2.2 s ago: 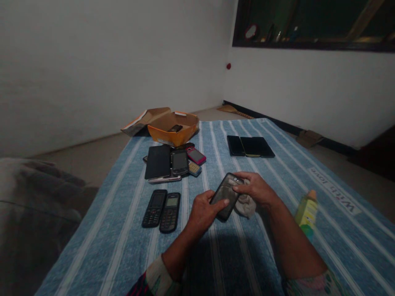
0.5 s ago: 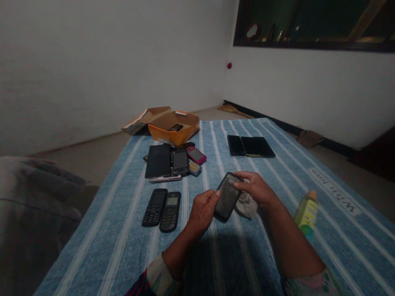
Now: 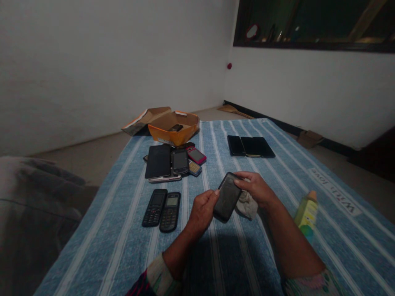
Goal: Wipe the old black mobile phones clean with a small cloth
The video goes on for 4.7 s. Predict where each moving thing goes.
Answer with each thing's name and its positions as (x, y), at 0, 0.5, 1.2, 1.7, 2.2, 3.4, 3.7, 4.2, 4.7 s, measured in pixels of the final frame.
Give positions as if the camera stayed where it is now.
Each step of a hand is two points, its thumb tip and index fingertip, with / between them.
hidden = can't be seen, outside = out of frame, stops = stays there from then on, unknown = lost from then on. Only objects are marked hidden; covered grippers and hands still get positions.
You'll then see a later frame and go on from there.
black touchscreen smartphone: (227, 197) (227, 198) (226, 202) (224, 200) (223, 199) (222, 196) (222, 200) (221, 203) (220, 198)
small whitish cloth: (247, 206) (247, 206) (247, 206) (247, 206) (246, 200) (237, 208) (239, 203) (239, 206) (240, 199)
left hand: (219, 191)/(216, 206) (223, 194)/(218, 207) (222, 193)/(219, 207) (220, 192)/(215, 206) (219, 190)/(213, 204) (217, 188)/(213, 202) (220, 193)/(214, 205) (218, 206)/(220, 197) (210, 196)/(212, 193)
right hand: (233, 182)/(230, 176) (231, 184)/(229, 178) (231, 188)/(226, 180) (231, 191)/(226, 181) (237, 173)/(238, 182) (245, 211)/(235, 213) (244, 201)/(236, 196) (241, 198)/(237, 202) (237, 204)/(236, 202)

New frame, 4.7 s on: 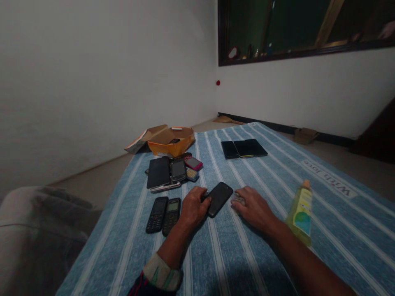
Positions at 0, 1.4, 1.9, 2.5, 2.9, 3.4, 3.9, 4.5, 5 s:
black touchscreen smartphone: (218, 199) (215, 200) (219, 198) (217, 199) (218, 199) (219, 198) (218, 195) (217, 190) (215, 190)
small whitish cloth: (239, 199) (222, 193) (232, 188) (225, 189) (224, 189) (232, 189) (237, 186) (239, 193) (229, 204)
left hand: (209, 198)/(210, 195) (213, 216)/(208, 191) (213, 215)/(217, 199) (213, 214)/(221, 201) (213, 215)/(219, 199) (214, 214)/(216, 199) (212, 212)/(212, 191) (211, 208)/(207, 188) (210, 208)/(204, 189)
right hand: (235, 202)/(234, 201) (231, 200)/(219, 196) (241, 194)/(231, 182) (229, 199)/(223, 187) (233, 197)/(220, 191) (240, 192)/(231, 189) (243, 185)/(237, 181) (236, 184)/(234, 183) (236, 206)/(220, 203)

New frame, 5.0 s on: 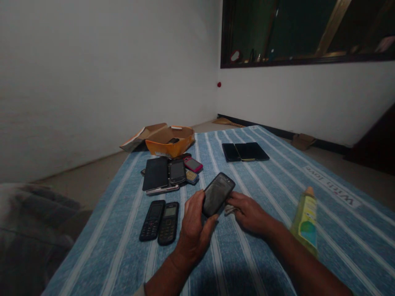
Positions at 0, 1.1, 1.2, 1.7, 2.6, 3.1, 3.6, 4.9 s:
black touchscreen smartphone: (217, 195) (221, 200) (220, 201) (219, 199) (217, 197) (215, 196) (221, 207) (218, 206)
small whitish cloth: (230, 210) (243, 195) (243, 195) (242, 196) (241, 195) (242, 197) (245, 191) (218, 200)
left hand: (212, 214)/(206, 193) (208, 204)/(218, 203) (207, 203)/(218, 202) (205, 202)/(217, 200) (203, 202)/(215, 199) (204, 201)/(213, 201) (222, 224)/(218, 201) (215, 224)/(206, 197)
right hand: (238, 212)/(221, 209) (243, 188)/(238, 186) (243, 189)/(238, 186) (243, 190)/(238, 187) (243, 189)/(238, 188) (243, 188)/(243, 189) (247, 186)/(242, 182) (222, 220)/(212, 216)

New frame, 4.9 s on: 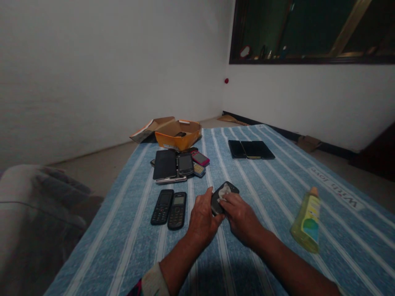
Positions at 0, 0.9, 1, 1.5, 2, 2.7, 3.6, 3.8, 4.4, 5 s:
small whitish cloth: (224, 192) (223, 185) (228, 179) (231, 175) (235, 176) hidden (229, 178) (232, 181) (241, 183) (240, 184)
left hand: (219, 214)/(212, 189) (220, 206)/(214, 181) (220, 206)/(213, 181) (219, 205)/(214, 181) (220, 205)/(214, 182) (220, 202)/(222, 180) (222, 206)/(215, 182) (222, 207)/(216, 183) (223, 206)/(225, 193) (223, 205)/(225, 192)
right hand: (226, 211)/(217, 207) (228, 186)/(225, 189) (231, 181)/(228, 184) (234, 178)/(230, 180) (237, 177)/(232, 178) (227, 180)/(223, 182) (230, 194)/(223, 189) (237, 194)/(227, 187) (243, 193)/(237, 185) (242, 193)/(236, 186)

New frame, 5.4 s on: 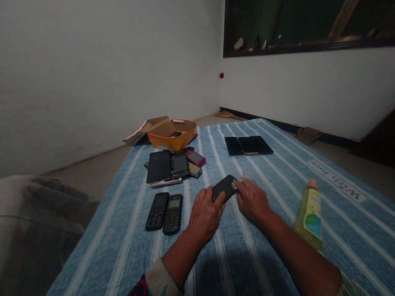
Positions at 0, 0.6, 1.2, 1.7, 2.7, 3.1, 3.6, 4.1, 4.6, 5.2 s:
small whitish cloth: (238, 183) (233, 187) (225, 194) (225, 195) (230, 189) stops
black keypad phone with pale screen: (173, 214) (173, 214) (173, 214) (173, 214) (176, 203) (175, 202) (183, 200) (186, 201) stops
left hand: (221, 205)/(225, 193) (221, 205)/(220, 191) (220, 205)/(220, 191) (221, 206)/(217, 189) (189, 212)/(183, 205) (177, 212)/(182, 204) (179, 195)/(183, 187) (184, 200)/(186, 186) (187, 198)/(187, 187) (180, 198)/(187, 189)
right hand: (239, 191)/(234, 185) (237, 194)/(231, 187) (229, 204)/(222, 200) (228, 202)/(222, 199) (233, 197)/(226, 192) stops

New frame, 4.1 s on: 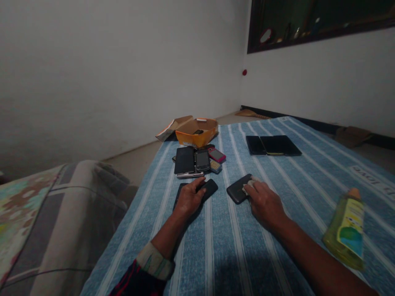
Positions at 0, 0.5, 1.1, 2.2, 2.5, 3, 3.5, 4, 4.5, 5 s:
small whitish cloth: (249, 185) (249, 185) (249, 185) (255, 183) (258, 181) (255, 175) (246, 178) (248, 177) (249, 179) (255, 179)
left hand: (205, 190)/(207, 178) (207, 189)/(207, 179) (202, 188)/(208, 180) (244, 198)/(236, 185) (240, 196)/(237, 183) (240, 196)/(236, 181) (241, 193)/(236, 185) (241, 197)/(239, 184) (242, 199)/(240, 184) (244, 198)/(243, 183)
right hand: (253, 193)/(244, 187) (252, 193)/(245, 188) (253, 193)/(244, 187) (259, 185)/(252, 178) (262, 180)/(256, 172) (257, 187)/(248, 180) (244, 191)/(239, 191) (250, 193)/(240, 188) (253, 198)/(243, 183) (262, 191)/(250, 181)

